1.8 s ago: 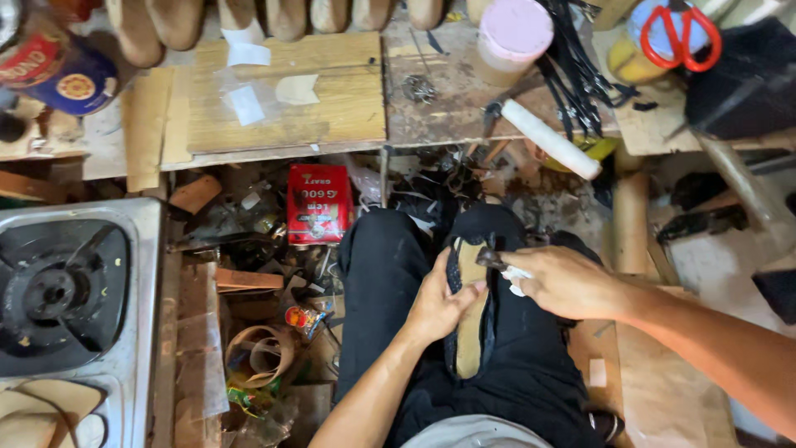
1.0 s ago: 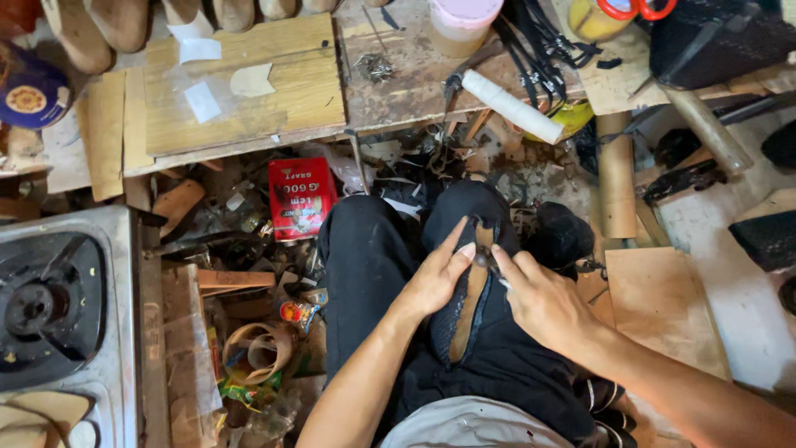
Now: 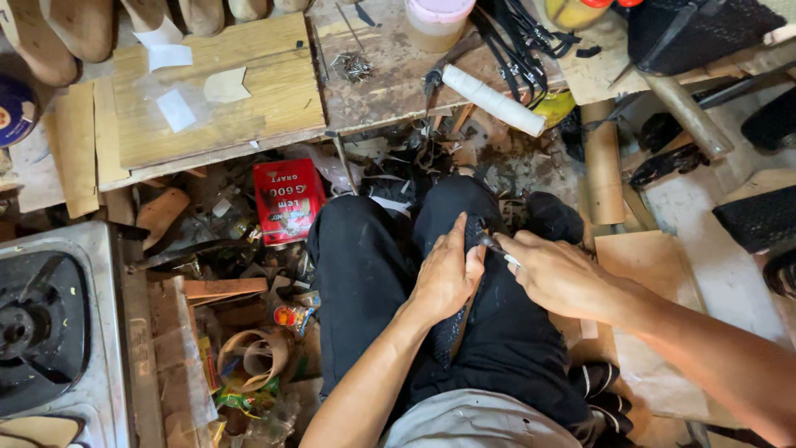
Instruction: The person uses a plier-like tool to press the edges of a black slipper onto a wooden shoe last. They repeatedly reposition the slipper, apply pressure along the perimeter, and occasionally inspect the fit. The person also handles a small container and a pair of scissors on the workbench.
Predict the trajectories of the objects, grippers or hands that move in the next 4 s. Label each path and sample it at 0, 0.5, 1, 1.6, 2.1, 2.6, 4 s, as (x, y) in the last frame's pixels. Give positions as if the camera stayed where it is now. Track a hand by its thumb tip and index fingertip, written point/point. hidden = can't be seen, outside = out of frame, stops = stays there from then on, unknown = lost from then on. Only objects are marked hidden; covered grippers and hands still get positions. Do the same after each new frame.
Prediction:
pliers with white-wrapped handles: (507, 255) (505, 259) (503, 274) (492, 259) (501, 257) (502, 260) (501, 268)
left hand: (478, 253)/(456, 216) (473, 244)/(459, 210) (467, 253)/(452, 207) (466, 234)/(463, 205) (471, 245)/(460, 208) (471, 236)/(462, 214) (473, 246)/(469, 219)
right hand: (520, 274)/(500, 240) (508, 276)/(490, 240) (500, 279)/(492, 246) (502, 277)/(496, 233) (510, 271)/(500, 233) (498, 271)/(494, 237) (499, 282)/(497, 245)

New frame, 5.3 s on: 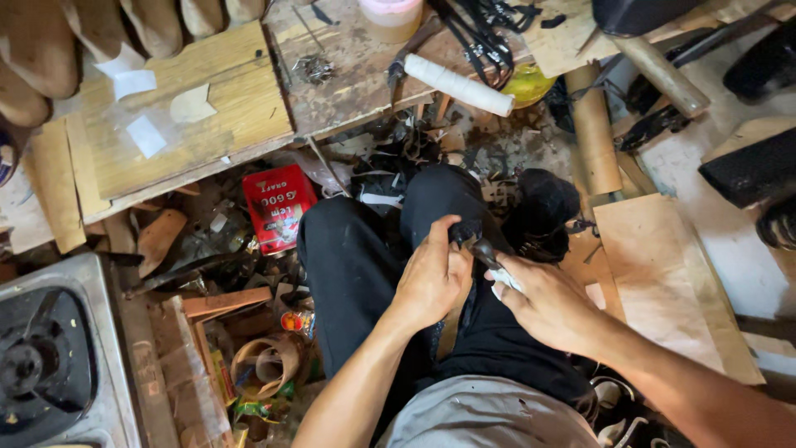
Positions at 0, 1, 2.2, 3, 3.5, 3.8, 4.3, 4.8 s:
black slipper on a wooden last: (454, 305) (451, 303) (427, 283) (436, 286) (435, 286) (432, 286) (433, 284) (410, 295)
pliers with white-wrapped handles: (500, 273) (484, 284) (481, 350) stops
hammer with white-wrapped handle: (450, 82) (450, 82) (441, 76) (498, 243) (460, 230) (462, 253) (428, 83) (433, 86)
left hand: (459, 254)/(453, 217) (450, 259)/(452, 230) (392, 205)/(422, 204) (382, 200)/(435, 202) (379, 197)/(437, 195) (372, 193)/(433, 190) (440, 208)/(430, 195) (390, 231)/(390, 228)
right hand: (499, 286)/(487, 252) (496, 307)/(486, 254) (440, 89)/(433, 50) (469, 260)/(464, 246) (471, 259)/(474, 234) (470, 271)/(481, 248) (430, 99)/(422, 52) (451, 282)/(443, 249)

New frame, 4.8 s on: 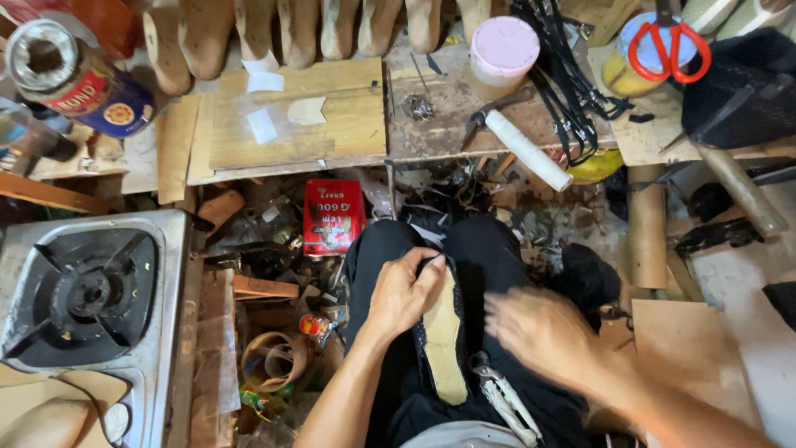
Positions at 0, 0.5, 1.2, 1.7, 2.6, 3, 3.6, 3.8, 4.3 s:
black slipper on a wooden last: (442, 329) (447, 324) (457, 331) (489, 331) (474, 312) (448, 279) (439, 290) (448, 291) (456, 297)
pliers with white-wrapped handles: (501, 396) (525, 370) (624, 342) (550, 357) (528, 326) (479, 280) (455, 304) (486, 321) (498, 313)
left hand: (439, 263)/(437, 260) (454, 297)/(449, 260) (470, 311)/(461, 275) (497, 340)/(486, 293) (487, 319)/(474, 276) (426, 274)/(428, 232) (428, 270)/(435, 257) (443, 285)/(439, 260) (460, 303)/(457, 256)
right hand: (485, 328)/(485, 293) (525, 376)/(519, 356) (592, 359)/(567, 284) (546, 375)/(533, 371) (526, 333)/(518, 296) (498, 283)/(471, 242) (466, 317)/(461, 267) (483, 336)/(468, 308) (516, 330)/(484, 279)

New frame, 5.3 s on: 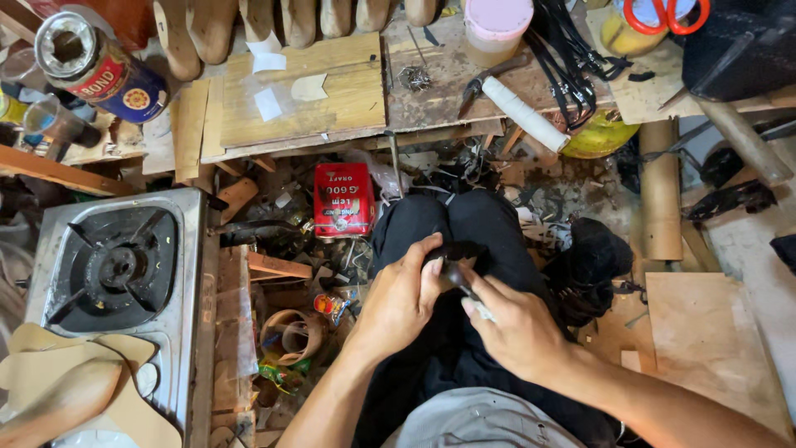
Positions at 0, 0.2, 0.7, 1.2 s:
pliers with white-wrapped handles: (473, 297) (480, 319) (495, 295) (464, 305)
left hand: (438, 263)/(438, 237) (444, 282)/(441, 247) (452, 291)/(448, 248) (434, 277)/(435, 252)
right hand: (470, 310)/(462, 277) (484, 334)/(461, 327) (499, 309)/(470, 267) (468, 318)/(459, 277)

